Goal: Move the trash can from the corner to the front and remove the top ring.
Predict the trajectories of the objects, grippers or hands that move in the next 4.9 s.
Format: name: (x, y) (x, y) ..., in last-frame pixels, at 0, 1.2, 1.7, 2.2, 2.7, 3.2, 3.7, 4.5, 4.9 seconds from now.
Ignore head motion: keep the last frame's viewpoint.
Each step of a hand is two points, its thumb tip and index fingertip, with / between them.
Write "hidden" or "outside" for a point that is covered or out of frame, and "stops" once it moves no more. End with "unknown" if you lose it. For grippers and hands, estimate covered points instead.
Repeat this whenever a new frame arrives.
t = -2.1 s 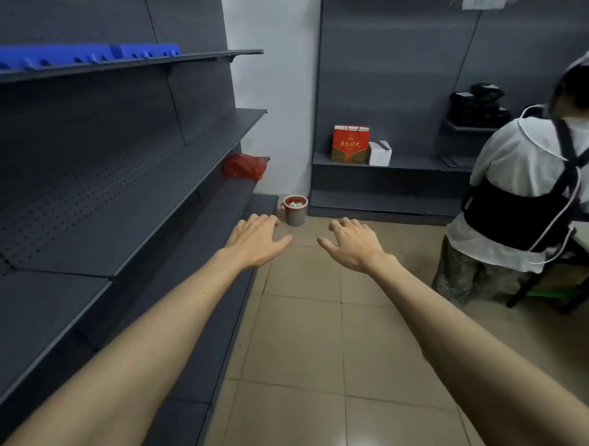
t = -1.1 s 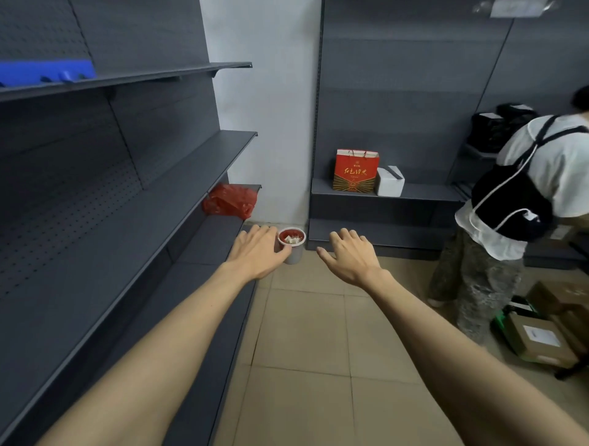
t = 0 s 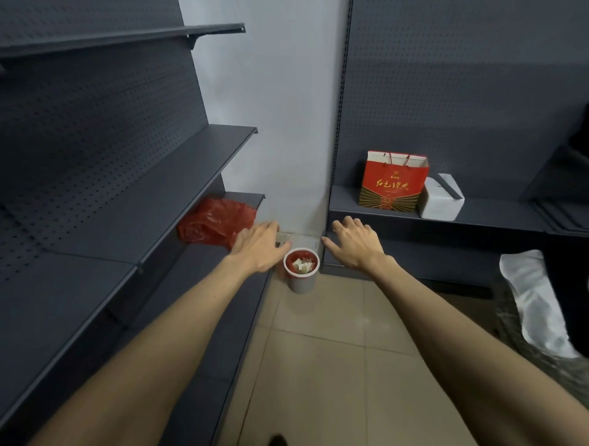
white plastic ring: (302, 262) (302, 262) (302, 262) (302, 262) (301, 264) (302, 262) (316, 254) (344, 287) (341, 300)
left hand: (289, 239)/(274, 233) (301, 181)/(293, 181) (298, 225)/(293, 225) (290, 252)/(287, 253) (285, 260)/(284, 261) (285, 258)/(282, 258) (301, 247)/(299, 249) (330, 277)/(330, 276) (328, 290)/(327, 289)
right hand: (323, 237)/(336, 230) (316, 186)/(323, 187) (314, 226)/(320, 227) (313, 253)/(316, 252) (316, 258)/(318, 259) (315, 256)/(317, 257) (334, 251)/(336, 251) (364, 291)/(365, 290) (358, 306)/(360, 302)

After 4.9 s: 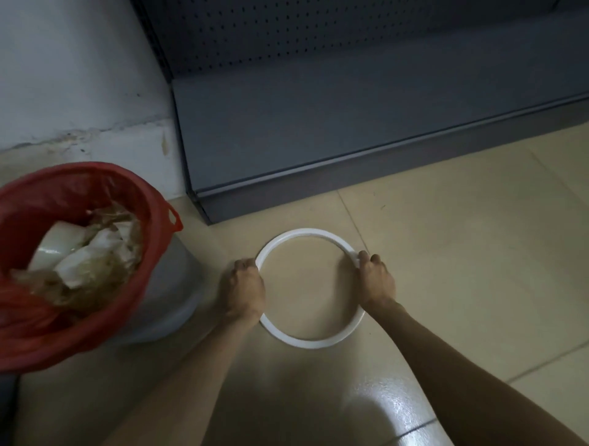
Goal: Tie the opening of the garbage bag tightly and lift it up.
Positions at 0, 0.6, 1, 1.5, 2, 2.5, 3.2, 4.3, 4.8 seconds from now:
filled red garbage bag: (74, 265) (74, 265) (74, 265) (74, 265) (74, 265) (67, 257) outside outside outside
left hand: (253, 273)/(251, 268) (272, 183)/(258, 187) (56, 95)/(48, 110) outside outside outside outside outside outside
right hand: (364, 278)/(361, 260) (352, 179)/(370, 188) (209, 79)/(246, 92) (76, 172)/(134, 174) (136, 164)/(137, 210) (165, 200)/(174, 185) (67, 106)/(71, 121) outside outside

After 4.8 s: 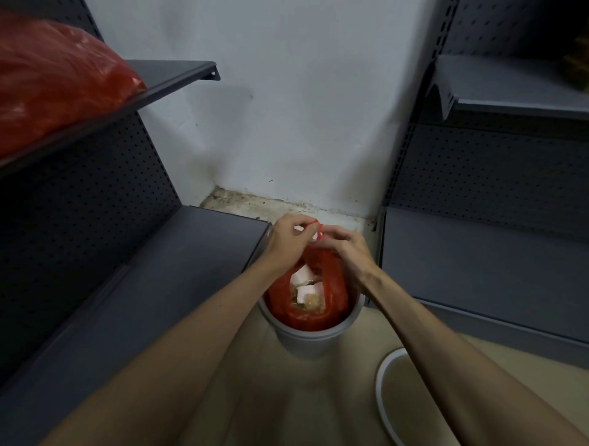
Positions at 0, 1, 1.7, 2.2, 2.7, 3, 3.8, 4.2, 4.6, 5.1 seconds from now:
filled red garbage bag: (309, 287) (311, 298) stops
left hand: (315, 224)/(317, 223) (307, 265)/(312, 265) (306, 261)/(310, 276) (308, 276)/(310, 267) (298, 263)/(300, 267) (278, 261)/(271, 264) (262, 274)/(256, 277) (298, 249)/(295, 251) (316, 251)/(320, 252) (318, 257)/(322, 254)
right hand: (314, 244)/(314, 232) (312, 262)/(310, 271) (320, 273)/(314, 268) (317, 275)/(310, 271) (318, 268)/(313, 273) (353, 262)/(355, 269) (372, 274)/(373, 286) (332, 245)/(334, 258) (322, 265)/(318, 273) (317, 255)/(322, 276)

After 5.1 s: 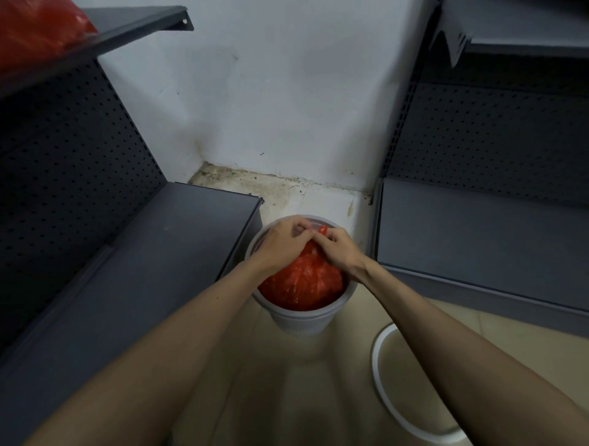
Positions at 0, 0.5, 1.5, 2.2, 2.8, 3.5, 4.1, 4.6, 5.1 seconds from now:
filled red garbage bag: (303, 277) (304, 281) (300, 285) (304, 281) (300, 280) (302, 284) (305, 249) hidden hidden
left hand: (310, 231)/(315, 228) (306, 254)/(308, 251) (306, 250)/(306, 249) (290, 241)/(298, 235) (270, 250)/(268, 252) (304, 261)/(301, 256) (303, 189)/(304, 192) unknown
right hand: (309, 229)/(315, 251) (311, 246)/(309, 256) (316, 257)/(309, 251) (317, 248)/(311, 243) (333, 255)/(335, 261) (310, 265)/(309, 261) (319, 189)/(312, 200) unknown

